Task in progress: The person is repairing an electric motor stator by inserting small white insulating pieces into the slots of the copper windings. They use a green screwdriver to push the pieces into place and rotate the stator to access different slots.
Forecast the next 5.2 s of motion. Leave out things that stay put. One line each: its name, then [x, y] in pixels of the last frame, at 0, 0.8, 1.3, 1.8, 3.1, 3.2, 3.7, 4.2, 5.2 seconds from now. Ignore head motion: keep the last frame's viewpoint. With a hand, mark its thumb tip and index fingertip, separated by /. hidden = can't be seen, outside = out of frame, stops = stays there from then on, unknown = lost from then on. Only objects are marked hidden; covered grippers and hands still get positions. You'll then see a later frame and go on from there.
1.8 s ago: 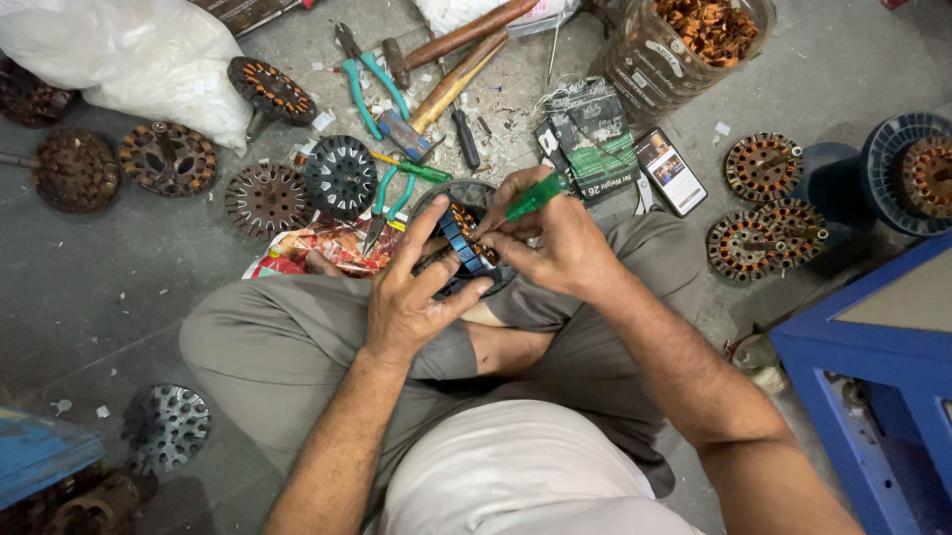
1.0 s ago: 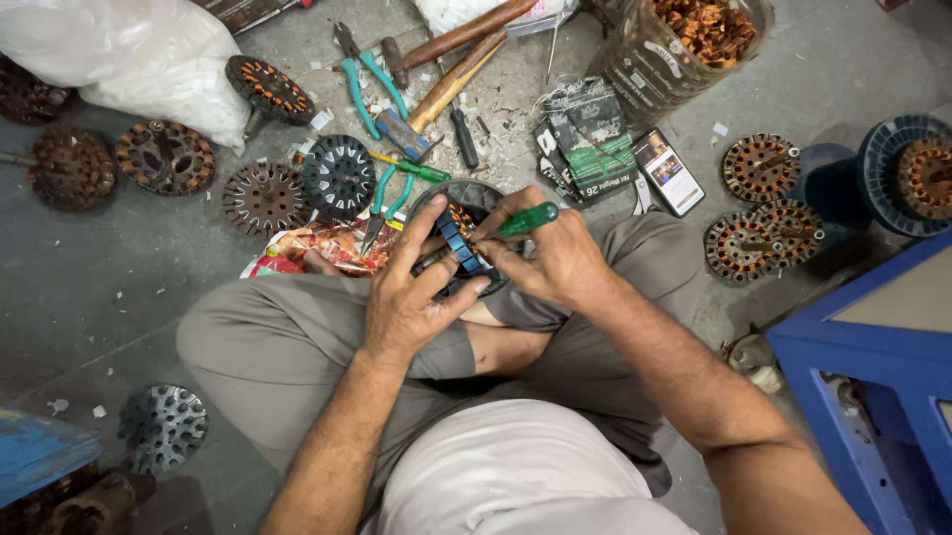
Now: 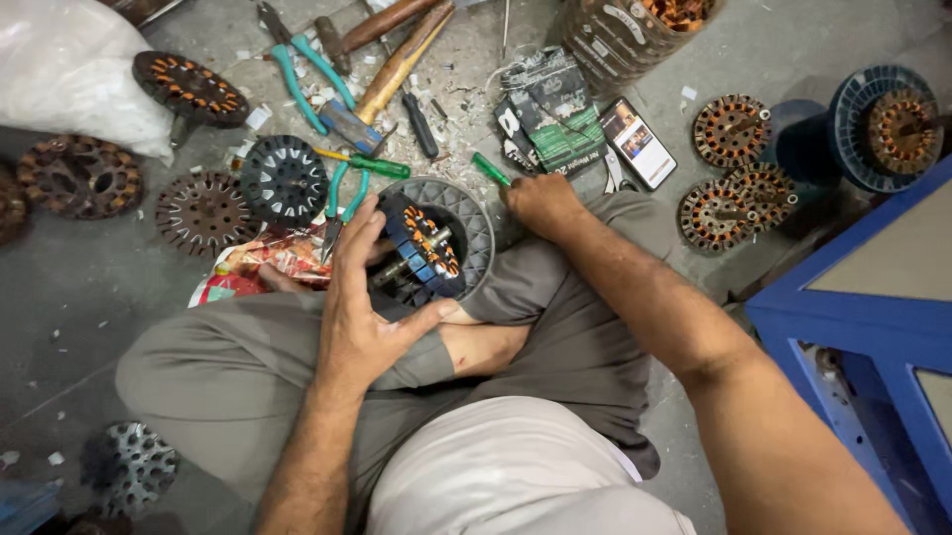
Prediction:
small white insulating piece: hidden [504, 351] [483, 354] [471, 323] [442, 258] [439, 254] [439, 255] hidden hidden
left hand: [452, 305]/[376, 217] [490, 355]/[503, 346] [478, 371]/[473, 363] [461, 339]/[459, 317] [399, 255]/[384, 203] [406, 258]/[397, 201] [407, 256]/[398, 202] [409, 257]/[398, 204] [422, 269]/[401, 205]
right hand: [515, 200]/[515, 199] [522, 358]/[525, 347] [499, 369]/[498, 352] [491, 331]/[483, 314] [460, 262]/[444, 248] [459, 261]/[439, 244] [451, 259]/[438, 241] stops

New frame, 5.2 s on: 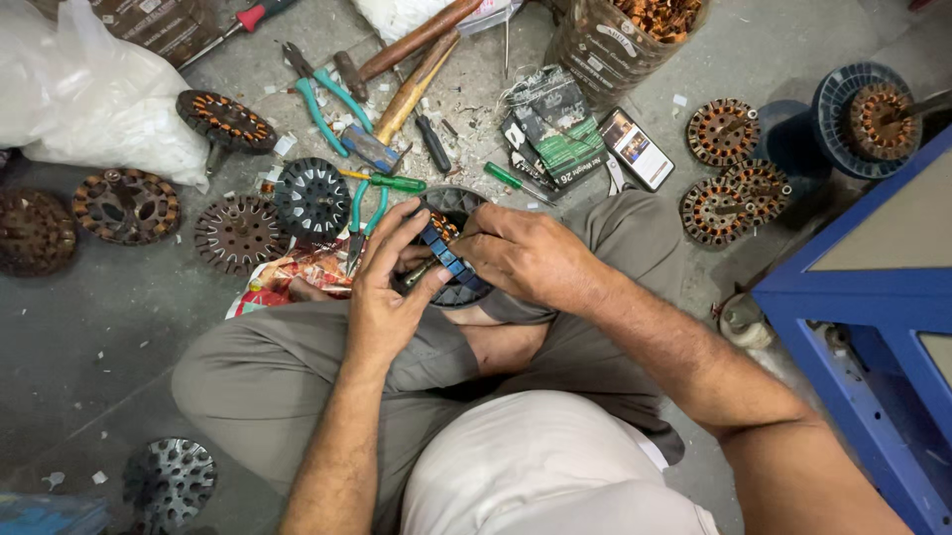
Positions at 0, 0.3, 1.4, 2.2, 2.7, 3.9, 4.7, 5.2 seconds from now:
left hand: [447, 274]/[426, 214] [450, 274]/[424, 215] [445, 275]/[426, 215] [437, 275]/[428, 261] [442, 278]/[433, 269] [437, 278]/[423, 273] [489, 311]/[420, 204] [496, 308]/[432, 216]
right hand: [471, 268]/[459, 248] [471, 268]/[458, 248] [469, 265]/[458, 252] [464, 260]/[453, 244] [469, 263]/[460, 257] [459, 269]/[451, 247] [514, 200]/[521, 192] [515, 191]/[521, 176]

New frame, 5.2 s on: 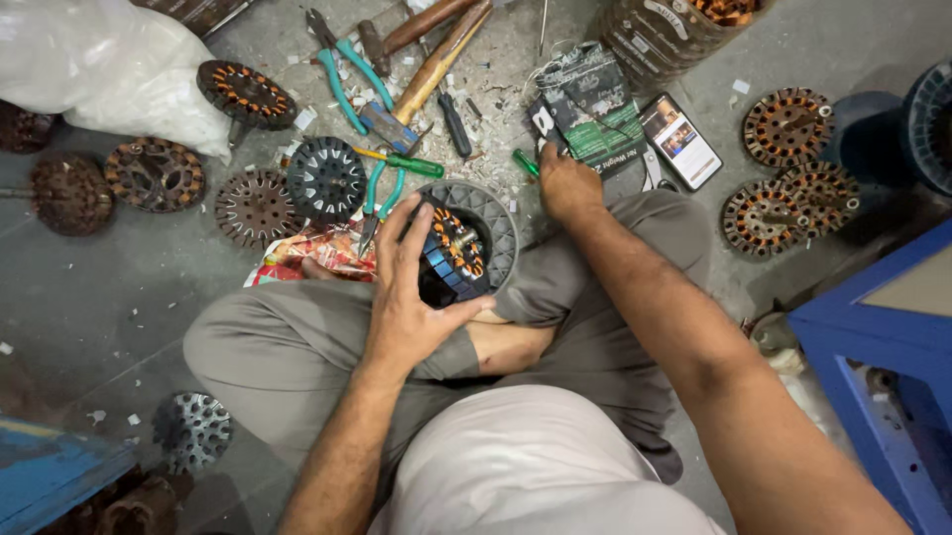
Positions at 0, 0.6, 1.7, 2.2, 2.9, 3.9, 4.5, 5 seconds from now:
green-handled screwdriver: [533, 168] [552, 287] [539, 275] [530, 308] [510, 285] [506, 221] [509, 227] [541, 171]
left hand: [493, 303]/[426, 205] [454, 279]/[442, 215] [454, 277]/[444, 217] [454, 279]/[444, 220] [470, 298]/[439, 262] [478, 300]/[447, 260] [480, 294]/[438, 268] [487, 315]/[400, 229]
right hand: [544, 172]/[553, 156] [530, 277]/[553, 256] [504, 267]/[537, 242] [490, 280]/[519, 274] [480, 269]/[503, 257] [474, 250]/[493, 208] [473, 252]/[492, 215] [562, 194]/[555, 165]

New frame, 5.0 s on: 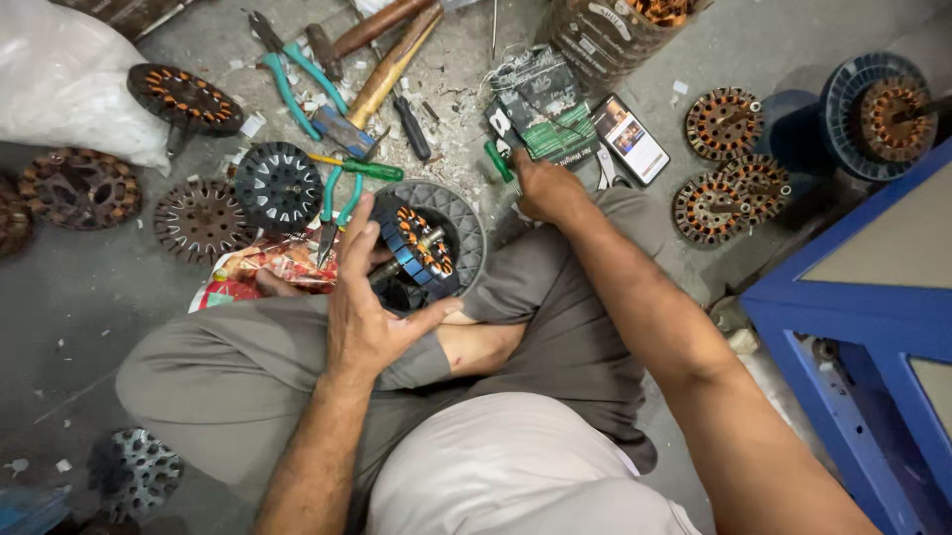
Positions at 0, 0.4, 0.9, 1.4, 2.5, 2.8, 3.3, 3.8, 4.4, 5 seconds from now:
small white insulating piece: hidden hidden hidden [501, 278] [496, 315] [494, 327] [480, 340] [461, 329] [439, 263] [435, 264]
left hand: [461, 306]/[369, 221] [457, 304]/[379, 212] [413, 298]/[376, 259] [476, 344]/[474, 330] [499, 360]/[495, 353] [486, 343]/[481, 321] [474, 352]/[467, 336] [460, 346]/[455, 333] [407, 272]/[399, 216] [408, 266]/[401, 217]
right hand: [524, 188]/[516, 160] [515, 190]/[513, 189] [509, 182]/[517, 192] [514, 296]/[526, 277] [518, 355]/[513, 344] [511, 336]/[501, 317] [496, 342]/[486, 325] [485, 341]/[475, 325] [452, 269]/[439, 251] [452, 271]/[433, 253]

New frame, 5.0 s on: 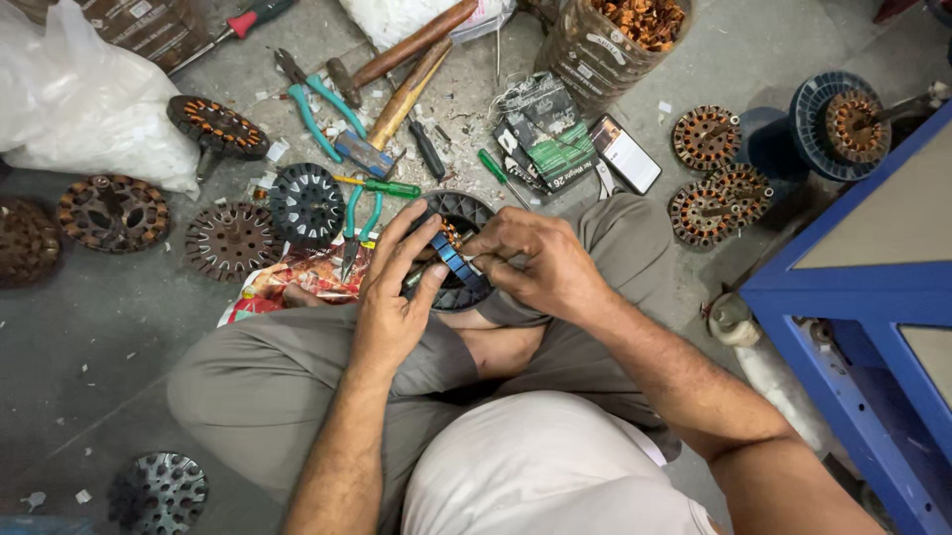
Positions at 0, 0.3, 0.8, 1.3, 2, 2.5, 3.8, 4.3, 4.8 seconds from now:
left hand: [444, 266]/[438, 219] [443, 265]/[436, 219] [443, 262]/[439, 217] [447, 261]/[442, 214] [456, 272]/[438, 217] [454, 272]/[438, 217] [447, 276]/[435, 215] [440, 274]/[424, 255] [441, 275]/[432, 266]
right hand: [486, 267]/[469, 250] [481, 268]/[466, 248] [482, 266]/[466, 247] [481, 269]/[474, 252] [480, 264]/[464, 245] [479, 265]/[465, 245] [473, 267]/[463, 254] [466, 263]/[458, 251] [469, 259]/[463, 249]

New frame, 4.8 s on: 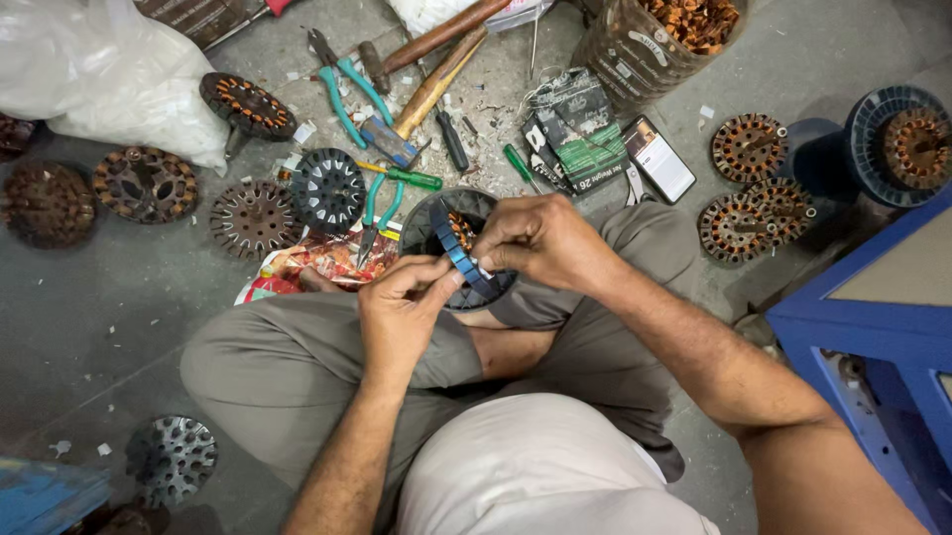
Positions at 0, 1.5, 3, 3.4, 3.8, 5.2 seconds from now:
blue stator with copper windings: [458, 248] [467, 249] stops
green-handled screwdriver: [525, 172] [525, 172] [572, 288] [551, 290] [557, 271] [550, 278]
left hand: [456, 276]/[448, 265] [432, 272]/[422, 247] [477, 279]/[468, 215] [475, 284]/[466, 222] [471, 282]/[464, 220] [468, 280]/[460, 214]
right hand: [486, 263]/[480, 252] [532, 193]/[543, 183] [520, 283]/[535, 271] [509, 282]/[519, 276] [512, 278]/[524, 263] [506, 277]/[511, 275]

